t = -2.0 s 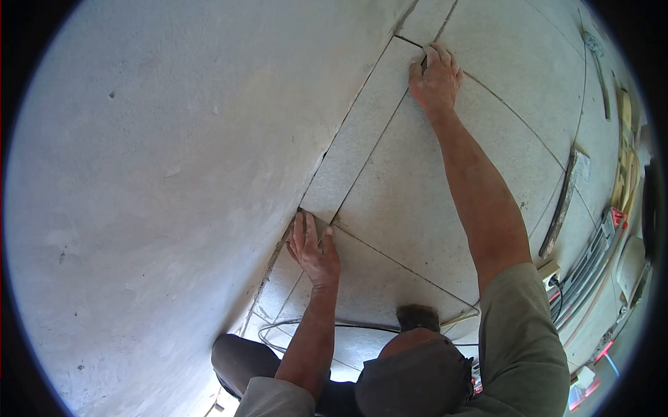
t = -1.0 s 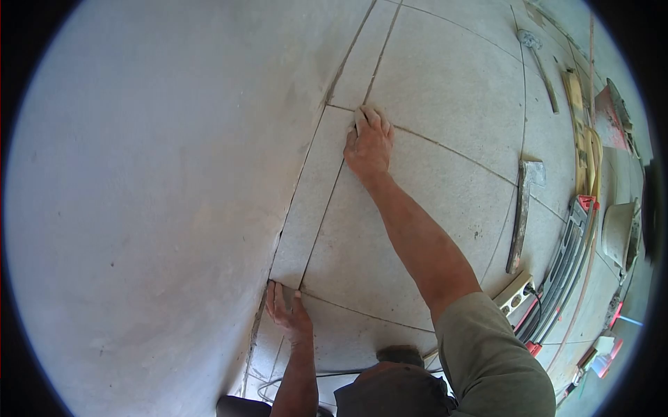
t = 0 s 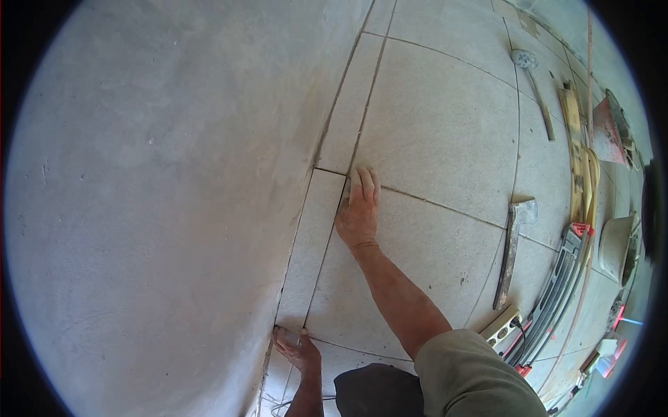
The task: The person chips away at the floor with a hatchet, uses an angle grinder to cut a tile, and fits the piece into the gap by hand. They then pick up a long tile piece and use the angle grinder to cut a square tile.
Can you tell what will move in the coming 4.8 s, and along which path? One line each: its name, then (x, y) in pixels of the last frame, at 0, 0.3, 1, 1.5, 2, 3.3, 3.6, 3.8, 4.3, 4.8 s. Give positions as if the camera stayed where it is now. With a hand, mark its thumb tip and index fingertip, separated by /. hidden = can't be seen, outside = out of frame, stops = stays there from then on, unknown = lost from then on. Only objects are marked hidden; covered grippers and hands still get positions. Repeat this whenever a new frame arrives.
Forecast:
long narrow tile strip: (310, 250) (308, 250) (306, 261) stops
left hand: (303, 333)/(282, 329) (302, 334)/(282, 329) (319, 356)/(298, 344) (324, 368)/(309, 356) (319, 354)/(297, 342) (300, 351)/(293, 333) (278, 348)/(271, 333) (294, 341)/(284, 331) (307, 339)/(289, 330) (307, 342)/(289, 329)
right hand: (347, 197)/(353, 179) (337, 195)/(349, 175) (339, 212)/(355, 182) (361, 299)/(372, 273) stops

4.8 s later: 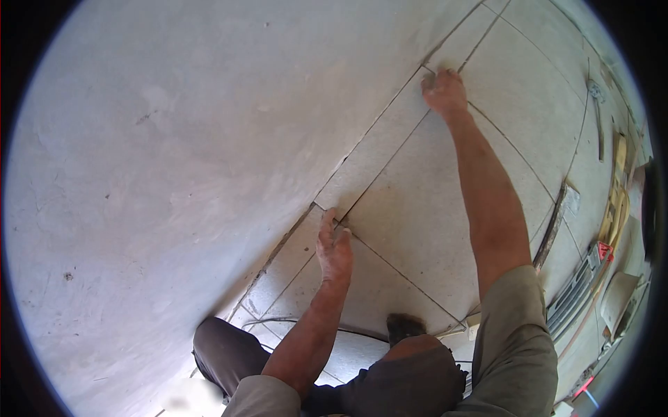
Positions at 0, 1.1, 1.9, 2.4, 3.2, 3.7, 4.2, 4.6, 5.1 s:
long narrow tile strip: (376, 144) (456, 217) stops
left hand: (345, 232)/(330, 211) (351, 242)/(336, 220) (349, 244)/(335, 220) (355, 225)/(343, 205) (351, 231)/(328, 209) (356, 224)/(335, 199) (361, 229)/(336, 205) (367, 231)/(349, 209) (364, 245)/(347, 219)
right hand: (425, 80)/(438, 72) (514, 155)/(522, 156) (514, 158)/(522, 156) stops

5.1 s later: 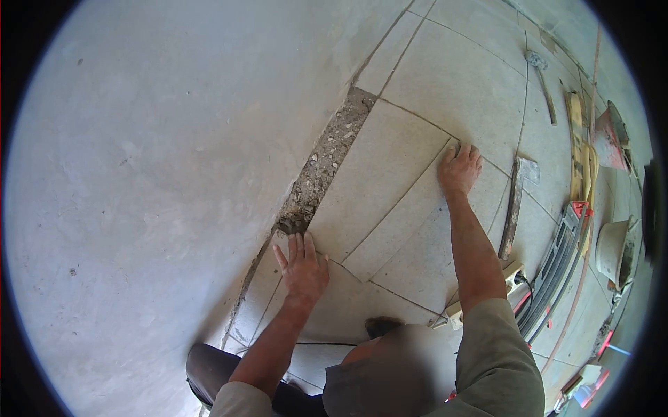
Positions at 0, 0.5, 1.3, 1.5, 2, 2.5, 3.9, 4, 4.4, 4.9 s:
left hand: (324, 257)/(305, 236) (324, 248)/(301, 228) (339, 266)/(318, 246) (325, 248)/(304, 230) (325, 242)/(305, 225) (332, 241)/(307, 220) (331, 275)/(324, 260) (328, 279)/(320, 265) (325, 285)/(320, 272) (323, 286)/(317, 273)
right hand: (450, 150)/(463, 147) (451, 150)/(463, 147) (434, 154)/(447, 140) (333, 194)/(326, 175) (350, 153)/(354, 145) (318, 182)/(328, 168) (296, 246)/(286, 228) (295, 250)/(286, 228) (283, 248)/(283, 228) (301, 254)/(297, 234)

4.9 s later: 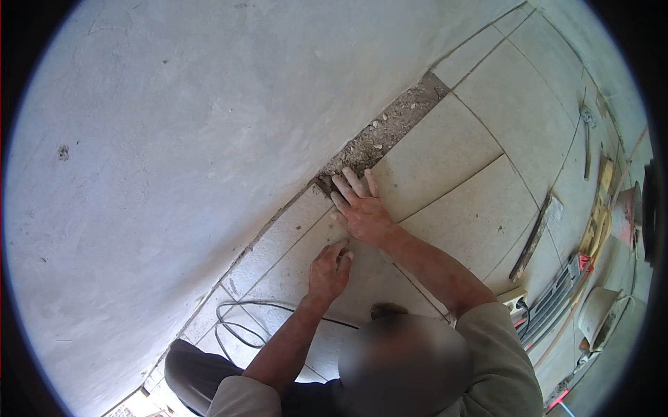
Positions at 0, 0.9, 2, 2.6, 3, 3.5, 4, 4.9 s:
left hand: (350, 256)/(346, 242) (351, 263)/(347, 250) (361, 245)/(364, 257) (360, 249)/(363, 260) (361, 247)/(362, 259) (362, 250)/(363, 260) (379, 245)/(371, 252) (378, 238)/(374, 254)
right hand: (335, 217)/(337, 195) (352, 217)/(356, 196) (430, 89)/(438, 75) (435, 99)/(445, 87) (351, 139)/(370, 125) (447, 191)/(451, 182) (498, 164)/(510, 160) (369, 140)/(375, 133)

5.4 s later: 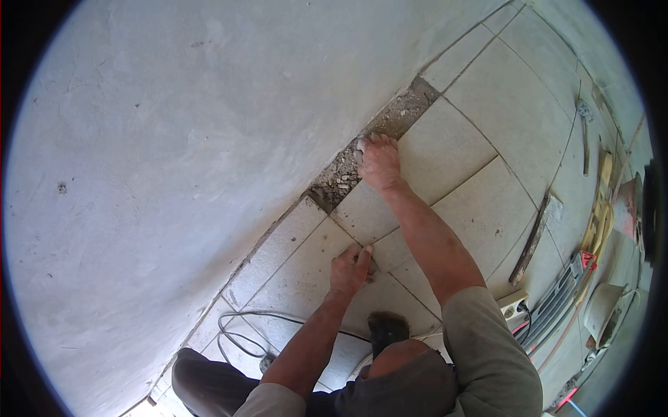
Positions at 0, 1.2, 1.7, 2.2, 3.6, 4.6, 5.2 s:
long narrow tile strip: (443, 214) (443, 214) (440, 216) (420, 200) (373, 141) stops
left hand: (370, 248)/(366, 262) (370, 249)/(367, 263) (371, 257)/(370, 261) (352, 251)/(348, 249) (332, 209)/(316, 206) (335, 209)/(312, 200) (335, 210)/(311, 197)
right hand: (359, 155)/(363, 149) (341, 191)/(335, 175) (485, 180)/(504, 172) (484, 154)/(495, 145) (420, 102)/(431, 87) (400, 135)/(421, 119) (384, 157)/(422, 118)

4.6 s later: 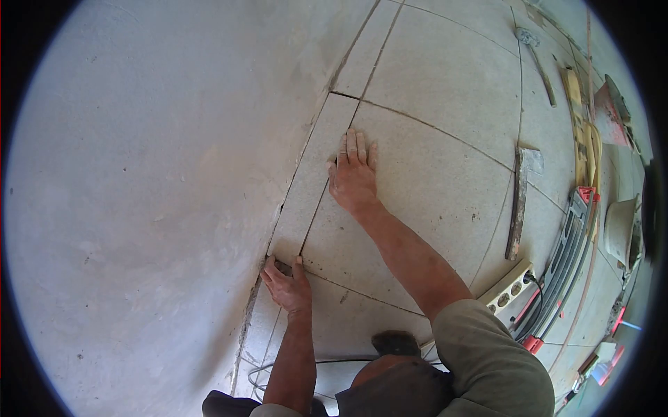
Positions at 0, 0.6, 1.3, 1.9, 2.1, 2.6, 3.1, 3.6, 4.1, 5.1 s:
long narrow tile strip: (312, 177) (307, 180) (298, 188) (298, 188) (297, 188) (300, 187) (304, 184) stops
right hand: (330, 165)/(346, 138) (322, 194)/(345, 137) (322, 199)/(345, 135) (322, 200)/(346, 138) (321, 199)/(346, 139) (323, 199)/(342, 136) (324, 198)/(344, 136) (324, 200)/(345, 136) (323, 199)/(346, 136) (349, 165)/(352, 140)

